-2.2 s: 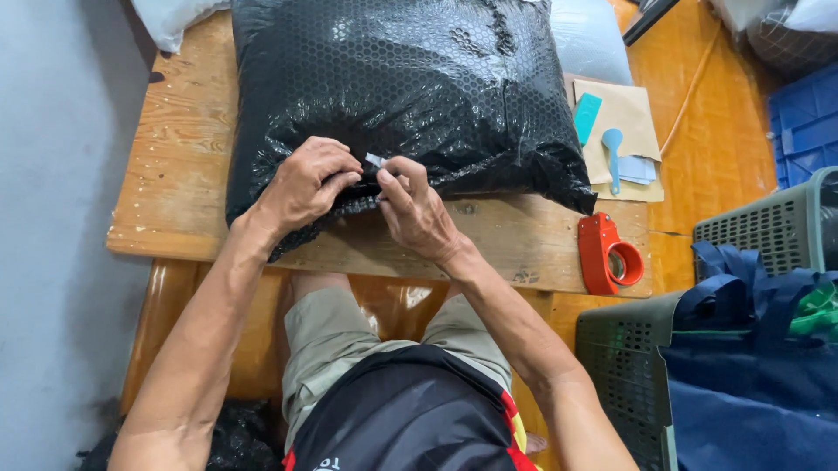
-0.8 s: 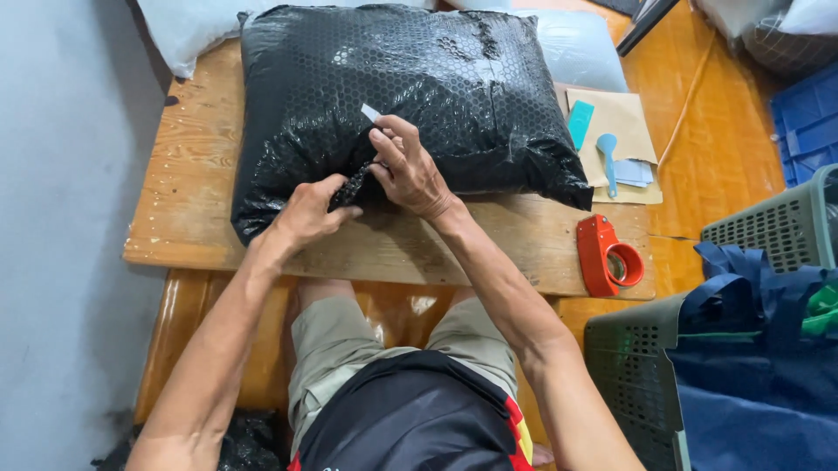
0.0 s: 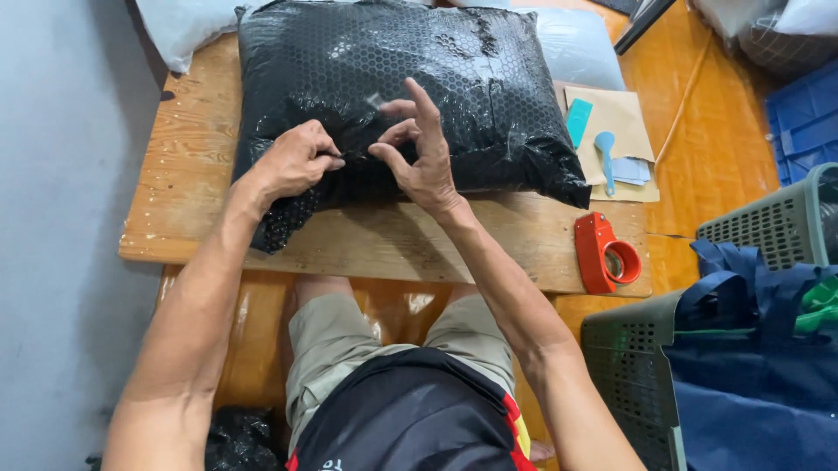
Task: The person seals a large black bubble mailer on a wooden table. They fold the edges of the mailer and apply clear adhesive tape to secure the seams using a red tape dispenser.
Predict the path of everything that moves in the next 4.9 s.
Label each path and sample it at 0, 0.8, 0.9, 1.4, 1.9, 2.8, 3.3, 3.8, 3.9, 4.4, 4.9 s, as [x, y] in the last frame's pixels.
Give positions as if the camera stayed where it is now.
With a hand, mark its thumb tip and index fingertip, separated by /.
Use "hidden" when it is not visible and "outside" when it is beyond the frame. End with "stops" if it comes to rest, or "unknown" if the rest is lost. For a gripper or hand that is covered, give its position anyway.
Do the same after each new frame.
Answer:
strip of clear tape: [377, 102] [343, 160] [342, 160] [343, 157] [345, 163] [337, 143] hidden hidden hidden hidden hidden
left hand: [340, 160]/[336, 163] [337, 162]/[338, 164] [336, 162]/[335, 164] [338, 164]/[332, 167] [341, 172]/[321, 140] [332, 148]/[319, 142] [334, 141]/[320, 142] [337, 139]/[322, 139] [338, 139]/[322, 139] [324, 132]/[313, 131] [251, 160]/[248, 141]
right hand: [372, 144]/[411, 83] [351, 163]/[365, 106] [350, 162]/[365, 105] [345, 160]/[368, 112] [348, 159]/[373, 92] [338, 141]/[369, 97] [355, 133]/[375, 103] [347, 183]/[359, 106] [349, 161]/[366, 104] [359, 168]/[364, 120] [441, 167]/[517, 140]

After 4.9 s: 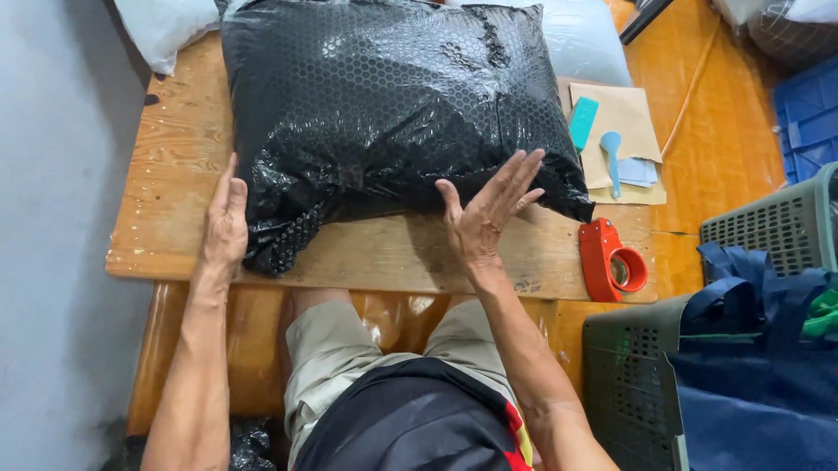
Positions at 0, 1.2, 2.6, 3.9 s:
large black bubble mailer: [395, 111] [405, 108] [415, 103] [421, 103]
left hand: [237, 178]/[234, 155] [268, 195]/[258, 169] [407, 179]/[402, 146] [305, 214]/[270, 189]
right hand: [439, 179]/[520, 151] [466, 204]/[505, 172] [539, 237]/[555, 222] [527, 197]/[556, 182]

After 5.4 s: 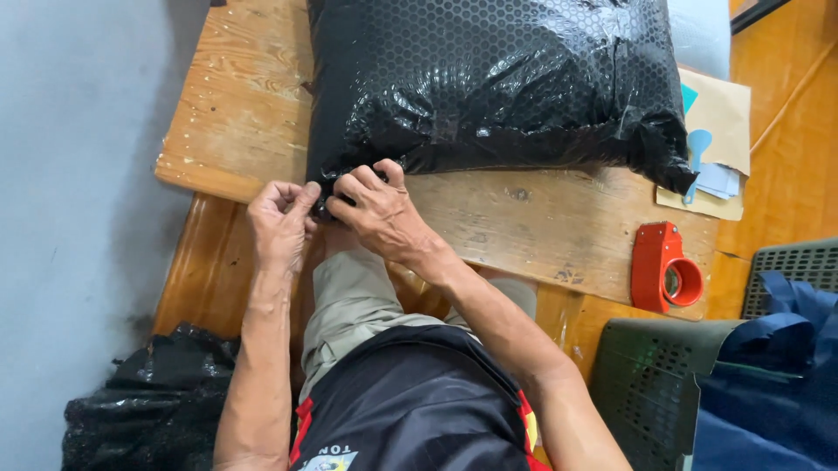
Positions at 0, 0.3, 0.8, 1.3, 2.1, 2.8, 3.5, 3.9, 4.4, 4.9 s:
left hand: [313, 183]/[304, 194] [304, 204]/[306, 197] [332, 194]/[317, 183] [335, 188]/[309, 170] [334, 190]/[304, 159] [328, 191]/[303, 178] [339, 207]/[326, 196] [332, 194]/[324, 194] [323, 185]/[315, 185] [319, 181]/[298, 178]
right hand: [333, 204]/[333, 206] [332, 201]/[323, 196] [358, 206]/[348, 194] [349, 204]/[341, 197] [344, 206]/[337, 196] [338, 200]/[337, 192] [348, 196]/[342, 180] [345, 189]/[343, 175] [353, 193]/[366, 191] [351, 177]/[354, 150]

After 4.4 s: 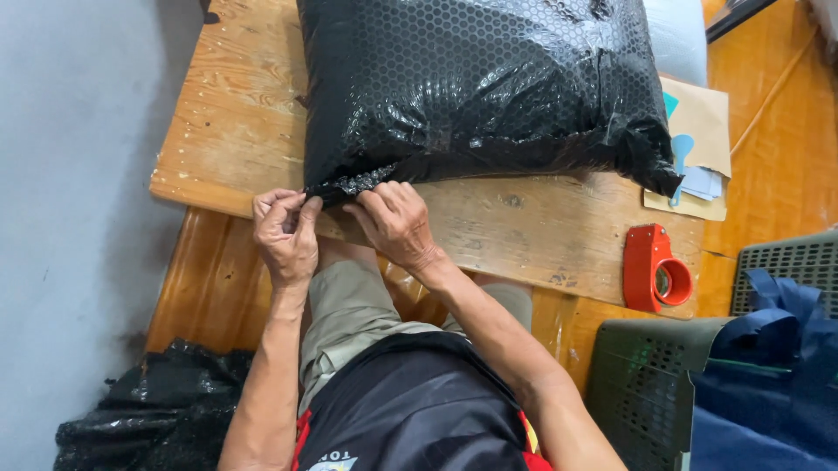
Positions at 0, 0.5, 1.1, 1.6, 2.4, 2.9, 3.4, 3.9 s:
large black bubble mailer: [478, 65] [479, 66] [482, 69] [481, 65] [479, 64] [475, 67] [463, 84] [446, 83]
left hand: [318, 198]/[309, 197] [314, 193]/[293, 191] [303, 181]/[298, 184] [304, 180]/[298, 184] [346, 211]/[332, 212] [340, 211]/[338, 206] [337, 213]/[323, 189] [321, 196]/[310, 185]
right hand: [348, 205]/[360, 202] [346, 189]/[348, 162] [343, 191]/[338, 166] [341, 203]/[334, 184] [354, 199]/[371, 191] [398, 210]/[416, 198] [647, 271]/[679, 277] [623, 264]/[652, 277]

